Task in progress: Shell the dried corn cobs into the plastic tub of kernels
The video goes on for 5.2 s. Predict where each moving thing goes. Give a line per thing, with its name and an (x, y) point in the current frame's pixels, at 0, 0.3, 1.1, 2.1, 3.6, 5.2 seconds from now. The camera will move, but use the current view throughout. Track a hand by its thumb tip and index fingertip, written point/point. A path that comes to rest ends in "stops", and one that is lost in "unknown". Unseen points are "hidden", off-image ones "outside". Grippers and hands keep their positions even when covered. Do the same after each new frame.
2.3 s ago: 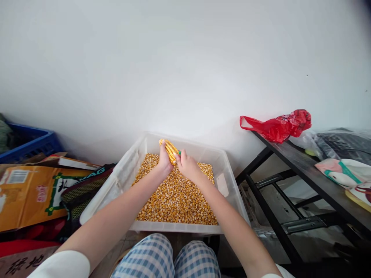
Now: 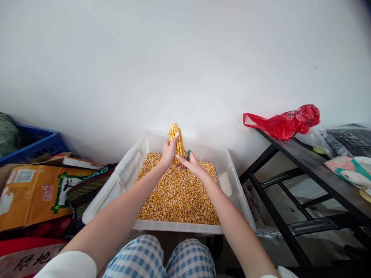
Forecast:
yellow dried corn cob: (176, 142) (179, 144) (181, 149) (185, 153) (188, 157) (192, 158)
small green corn shelling tool: (188, 155) (191, 152) (192, 151) (194, 150) hidden hidden
left hand: (177, 136)/(181, 139) (180, 136)/(184, 140) (179, 138)/(188, 146) (186, 144)/(192, 150) (188, 147)/(194, 148) (195, 151)/(198, 149)
right hand: (179, 156)/(183, 155) (185, 150)/(186, 152) (188, 151)/(188, 154) (188, 151)/(190, 153) (195, 146)/(189, 144) (206, 143)/(193, 145)

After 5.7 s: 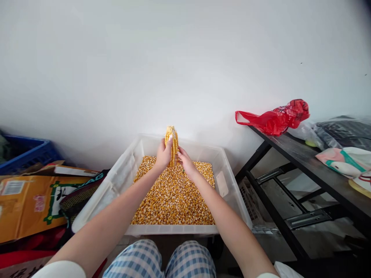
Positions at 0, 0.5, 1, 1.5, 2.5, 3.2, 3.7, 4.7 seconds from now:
yellow dried corn cob: (172, 145) (183, 151) (182, 155) (181, 157) (178, 155) (178, 155) (177, 156) (183, 156)
left hand: (171, 139)/(173, 140) (187, 153)/(183, 148) (185, 153)/(182, 151) (183, 150)/(184, 153) (177, 145)/(185, 147) (175, 144)/(185, 147) (174, 143)/(185, 146) (185, 149)/(186, 150)
right hand: (179, 151)/(175, 146) (188, 152)/(184, 151) (188, 151)/(183, 152) (189, 150)/(182, 152) (183, 149)/(179, 143) (181, 150)/(180, 143) (183, 150)/(180, 144) (190, 146)/(183, 146)

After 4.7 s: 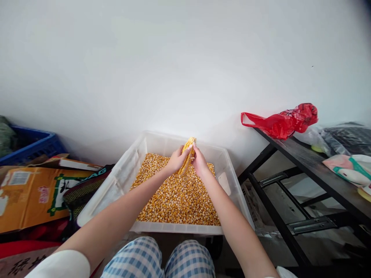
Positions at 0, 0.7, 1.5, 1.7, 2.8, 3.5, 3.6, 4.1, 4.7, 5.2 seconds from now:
yellow dried corn cob: (187, 155) (183, 150) (181, 150) (178, 148) (181, 150) (176, 154) (177, 155) (180, 155) (183, 158) (184, 160)
left hand: (190, 148)/(190, 149) (183, 144)/(184, 145) (177, 139)/(183, 144) (174, 137)/(182, 141) (177, 141)/(185, 143) (175, 142)/(181, 145) (175, 142)/(181, 144) (179, 141)/(183, 147) (180, 143)/(186, 149) (184, 146)/(188, 152)
right hand: (195, 145)/(188, 145) (191, 148)/(184, 148) (184, 151)/(180, 149) (187, 148)/(181, 147) (184, 150)/(181, 149) (181, 153)/(178, 151) (181, 153)/(177, 151) (186, 149)/(182, 150) (193, 148)/(187, 156) (192, 149)/(187, 154)

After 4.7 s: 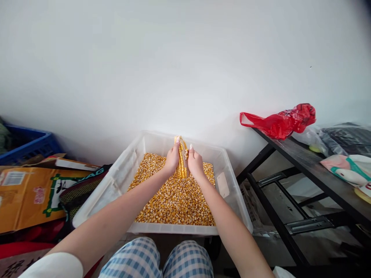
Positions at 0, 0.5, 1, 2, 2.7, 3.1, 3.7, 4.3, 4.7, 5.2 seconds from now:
yellow dried corn cob: (181, 158) (182, 160) (183, 160) (182, 160) (181, 159) (180, 158) (177, 159) (174, 157) stops
left hand: (178, 142)/(185, 149) (183, 146)/(187, 152) (184, 146)/(188, 153) (182, 146)/(186, 153) (180, 144)/(184, 152) (177, 142)/(184, 151) (177, 140)/(184, 151) (173, 138)/(180, 148) stops
right hand: (192, 148)/(186, 156) (191, 149)/(186, 154) (191, 148)/(184, 154) (188, 149)/(184, 155) (183, 152)/(182, 152) (181, 153)/(180, 149) (177, 156)/(178, 146) (177, 157)/(181, 144) (174, 158)/(181, 144) (172, 164)/(179, 146)

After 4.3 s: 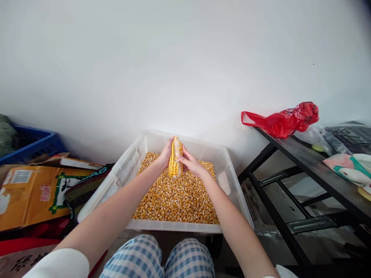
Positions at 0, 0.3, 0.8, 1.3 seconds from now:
right hand: (178, 156)/(182, 144) (175, 157)/(182, 143) (173, 163)/(180, 146) (172, 167)/(180, 147)

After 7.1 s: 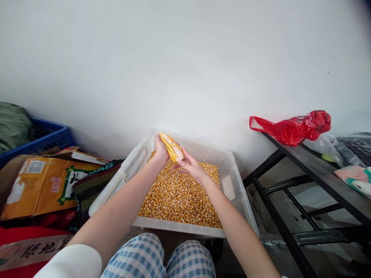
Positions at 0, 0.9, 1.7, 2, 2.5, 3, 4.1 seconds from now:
yellow dried corn cob: (172, 148) (178, 152) (197, 147) (205, 153) (209, 158) (210, 158) (207, 162)
left hand: (159, 133)/(173, 136) (168, 132)/(178, 140) (200, 160)/(202, 146) (203, 172)/(203, 149) (202, 176)/(201, 167) (204, 177)/(203, 166) (199, 173)/(198, 164)
right hand: (178, 161)/(180, 147) (188, 154)/(182, 164) unknown

